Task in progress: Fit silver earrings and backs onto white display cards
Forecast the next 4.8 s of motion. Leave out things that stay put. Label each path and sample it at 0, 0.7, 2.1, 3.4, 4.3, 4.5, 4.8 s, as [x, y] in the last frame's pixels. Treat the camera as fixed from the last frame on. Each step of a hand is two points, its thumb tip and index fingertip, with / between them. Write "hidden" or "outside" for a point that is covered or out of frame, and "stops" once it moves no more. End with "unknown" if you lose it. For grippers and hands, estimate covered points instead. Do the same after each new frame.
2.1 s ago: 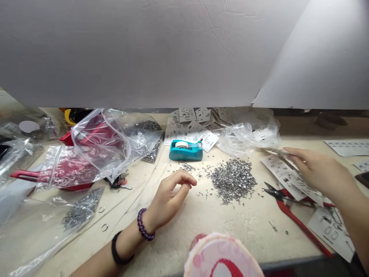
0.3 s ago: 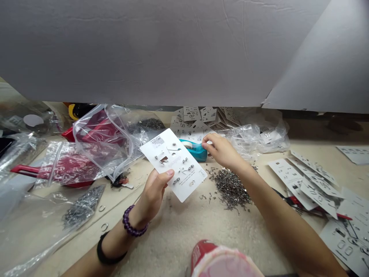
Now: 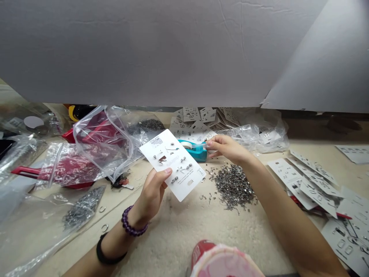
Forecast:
white earring display card: [173, 165] [175, 166] [178, 168] [168, 162] [163, 164] stops
left hand: [171, 167]/[178, 153] [174, 170]/[182, 158] [177, 173]/[186, 160] [189, 175]/[190, 170] [178, 168]/[183, 165] [178, 169]/[182, 164] [177, 168]/[177, 160]
right hand: [206, 142]/[208, 147] [208, 146]/[209, 149] [208, 147]/[209, 150] [192, 168]/[188, 163] [187, 172]/[180, 169] [186, 173]/[180, 167] [186, 172]/[180, 165]

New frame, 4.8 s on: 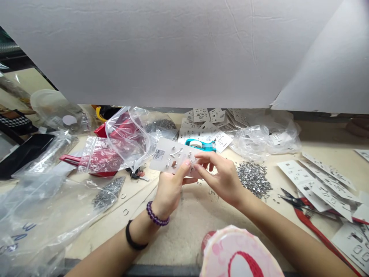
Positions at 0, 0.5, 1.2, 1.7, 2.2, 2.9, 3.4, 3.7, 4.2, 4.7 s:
white earring display card: [178, 158] [180, 160] [179, 160] [179, 162] [181, 163] [183, 168] [182, 169] [182, 168] [181, 170] [184, 166]
left hand: [191, 161]/[190, 155] [189, 162]/[194, 159] [192, 162]/[195, 158] [190, 162]/[187, 152] [191, 163]/[190, 154] [194, 166]/[196, 159] [195, 167]/[197, 162] [193, 166]/[193, 158] [192, 167]/[191, 161] unknown
right hand: [198, 165]/[194, 159] [199, 162]/[200, 154] [198, 165]/[197, 158] [197, 165]/[195, 156] [198, 166]/[198, 153] [198, 167]/[202, 150] [200, 167]/[206, 155] [199, 166]/[208, 151] [200, 168]/[204, 160] [200, 168]/[205, 161]

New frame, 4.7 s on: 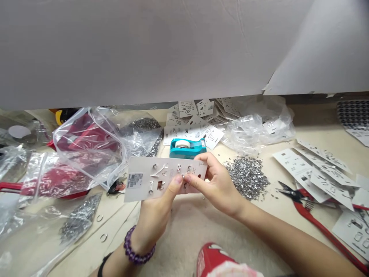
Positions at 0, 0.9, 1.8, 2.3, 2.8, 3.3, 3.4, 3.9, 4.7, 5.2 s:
white earring display card: [166, 178] [168, 173] [186, 169] [173, 146] [164, 144] [168, 145] stops
right hand: [186, 177]/[192, 167] [184, 174]/[191, 166] [204, 164]/[206, 159] [207, 144]/[201, 140] [197, 148]/[196, 145] [201, 141]/[201, 146] [202, 140]/[202, 147] [204, 139]/[205, 143] [203, 135]/[207, 143] [209, 136]/[210, 141]

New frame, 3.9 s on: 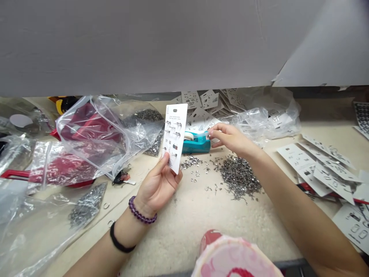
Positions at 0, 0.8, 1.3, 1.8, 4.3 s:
right hand: [208, 132]/[209, 136] [208, 127]/[211, 136] [213, 128]/[215, 134] [214, 133]/[217, 136] unknown

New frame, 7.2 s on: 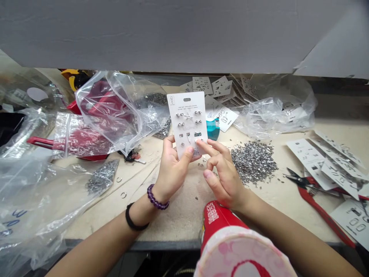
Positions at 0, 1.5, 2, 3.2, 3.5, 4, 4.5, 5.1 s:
white earring display card: [189, 125] [205, 133] [205, 133] [200, 128] [201, 129] [204, 128] [207, 130] [209, 131]
red-handled pliers: [305, 183] [305, 183] [305, 183] [305, 183] [309, 183] [335, 188] hidden [359, 219]
left hand: [195, 146]/[184, 138] [204, 154]/[193, 146] [202, 152]/[192, 146] [198, 147]/[186, 140] [199, 148]/[187, 142] [201, 150]/[188, 143] [204, 152]/[190, 144] [206, 153]/[192, 145]
right hand: [207, 172]/[207, 175] [207, 151]/[207, 155] [206, 151]/[206, 157] [300, 201]/[298, 175] [300, 196]/[300, 180] [314, 196]/[323, 177] [344, 215]/outside [334, 207]/[353, 179]

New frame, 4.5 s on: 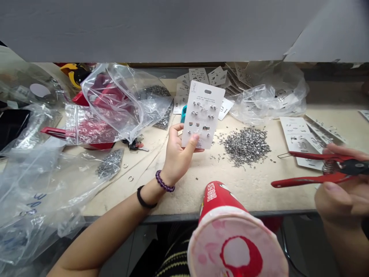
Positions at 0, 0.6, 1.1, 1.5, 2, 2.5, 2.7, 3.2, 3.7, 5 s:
white earring display card: [203, 115] [205, 115] [206, 116] [207, 117] [211, 119] [214, 123] [214, 127] [214, 128] [216, 130] [217, 132]
red-handled pliers: [345, 168] [313, 166] [282, 147] [225, 150] [224, 150] [225, 151] [225, 151] [225, 152] stops
left hand: [200, 134]/[188, 128] [202, 135]/[190, 129] [201, 137]/[190, 130] [203, 139]/[192, 132] [205, 142]/[194, 134] [206, 144]/[197, 135] [207, 145]/[198, 136] [208, 145]/[199, 137] [208, 147]/[201, 138] [204, 148]/[203, 137]
right hand: [319, 179]/[356, 158] [313, 175]/[329, 149] [267, 161]/[285, 137] [237, 166]/[234, 143] [233, 163]/[228, 148] [234, 165]/[229, 162] [235, 164]/[231, 165] [235, 164]/[230, 165] [234, 166]/[231, 171] [234, 170]/[227, 168]

